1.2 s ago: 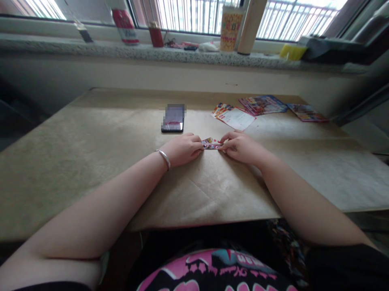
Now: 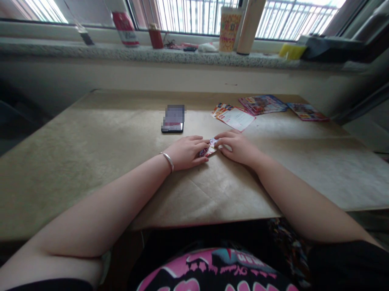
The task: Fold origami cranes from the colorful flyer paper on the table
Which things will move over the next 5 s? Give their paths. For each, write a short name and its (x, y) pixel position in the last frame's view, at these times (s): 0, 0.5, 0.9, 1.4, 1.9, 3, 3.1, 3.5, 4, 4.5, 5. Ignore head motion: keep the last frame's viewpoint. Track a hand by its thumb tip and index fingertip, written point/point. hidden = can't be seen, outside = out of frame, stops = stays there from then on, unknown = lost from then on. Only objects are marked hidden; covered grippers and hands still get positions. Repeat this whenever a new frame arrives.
left hand: (208, 160)/(210, 149) (203, 147)/(209, 146) (206, 149)/(207, 149) (206, 149)/(204, 151) (209, 149)/(204, 151) (206, 152)/(210, 150) (206, 152)/(210, 150) (206, 152)/(210, 151) (206, 152)/(209, 152) (205, 152)/(210, 151) (203, 151)/(204, 153)
right hand: (222, 148)/(215, 149) (215, 152)/(212, 150) (215, 150)/(212, 150) (213, 151)/(211, 150) (214, 147)/(212, 149) (219, 148)/(214, 149) stops

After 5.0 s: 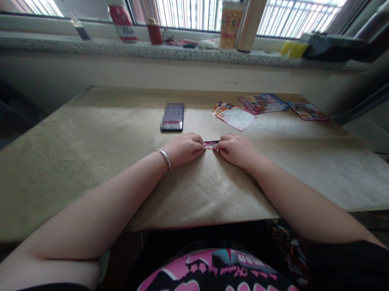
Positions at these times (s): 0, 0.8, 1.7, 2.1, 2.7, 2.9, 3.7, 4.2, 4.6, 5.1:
left hand: (203, 150)/(204, 152) (202, 150)/(200, 153) (204, 152)/(204, 152) (202, 151)/(197, 154) (201, 152)/(201, 152) (201, 151)/(203, 149) (208, 153)/(211, 145) stops
right hand: (219, 149)/(214, 150) (219, 149)/(214, 151) (224, 149)/(219, 151) (226, 149)/(219, 152) (223, 150)/(219, 151) (218, 149)/(214, 147) (216, 147)/(213, 147) (216, 141)/(213, 144) stops

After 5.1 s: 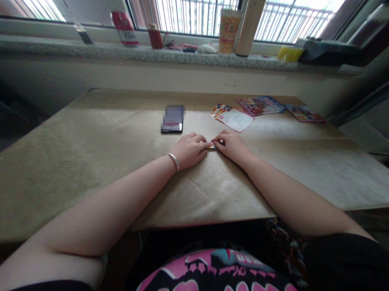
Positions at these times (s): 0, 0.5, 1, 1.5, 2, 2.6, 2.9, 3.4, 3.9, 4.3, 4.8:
left hand: (207, 151)/(211, 147) (208, 149)/(208, 147) (206, 150)/(207, 148) (207, 149)/(204, 151) (205, 149)/(202, 151) (203, 149)/(201, 150) (202, 149)/(201, 151) (204, 149)/(202, 150) (199, 147)/(197, 149) (202, 149)/(203, 146) (205, 149)/(204, 149)
right hand: (214, 142)/(213, 144) (214, 145)/(212, 146) (213, 149)/(213, 150) (215, 149)/(214, 150) (217, 149)/(217, 151) (225, 149)/(224, 150) (228, 149)/(226, 150) (213, 150)/(214, 149) (217, 148)/(217, 149) (217, 147)/(217, 149) (215, 146)/(213, 147)

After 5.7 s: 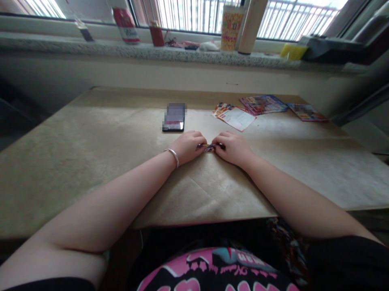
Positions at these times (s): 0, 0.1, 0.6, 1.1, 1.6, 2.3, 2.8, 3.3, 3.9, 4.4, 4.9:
left hand: (206, 147)/(205, 148) (206, 147)/(204, 149) (205, 148)/(204, 150) (207, 150)/(206, 150) (206, 149)/(208, 151) (211, 155)/(213, 150) (213, 158)/(216, 149) (213, 158)/(216, 149) (213, 159)/(214, 147) (215, 160)/(212, 146) (211, 155)/(212, 145)
right hand: (216, 146)/(214, 147) (214, 148)/(212, 148) (212, 147)/(212, 149) (214, 148)/(212, 150) (217, 149)/(213, 152) (220, 147)/(214, 148) (217, 145)/(211, 143) (218, 145)/(212, 143) (220, 142)/(212, 138) (220, 148)/(216, 148) (218, 149)/(215, 149)

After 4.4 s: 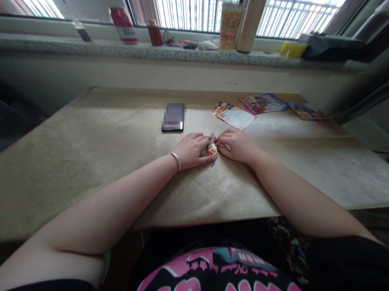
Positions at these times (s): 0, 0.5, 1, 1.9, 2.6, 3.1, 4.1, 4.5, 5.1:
left hand: (215, 159)/(212, 146) (211, 155)/(211, 145) (207, 152)/(209, 150) (209, 155)/(210, 151) (210, 150)/(207, 151) (208, 147)/(206, 150) stops

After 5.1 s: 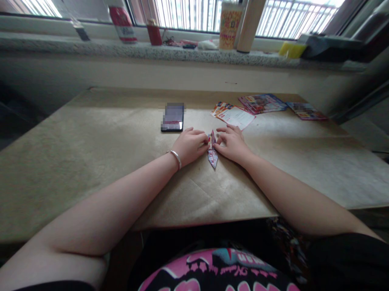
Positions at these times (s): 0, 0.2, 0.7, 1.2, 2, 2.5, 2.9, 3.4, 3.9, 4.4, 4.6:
left hand: (209, 146)/(207, 146) (210, 146)/(208, 144) (210, 146)/(212, 145) (210, 145)/(209, 145) (212, 147)/(208, 145) (211, 146)/(213, 136) (211, 147)/(210, 138) (211, 149)/(207, 141) (209, 142)/(209, 139) (209, 144)/(209, 144) (207, 146)/(208, 148)

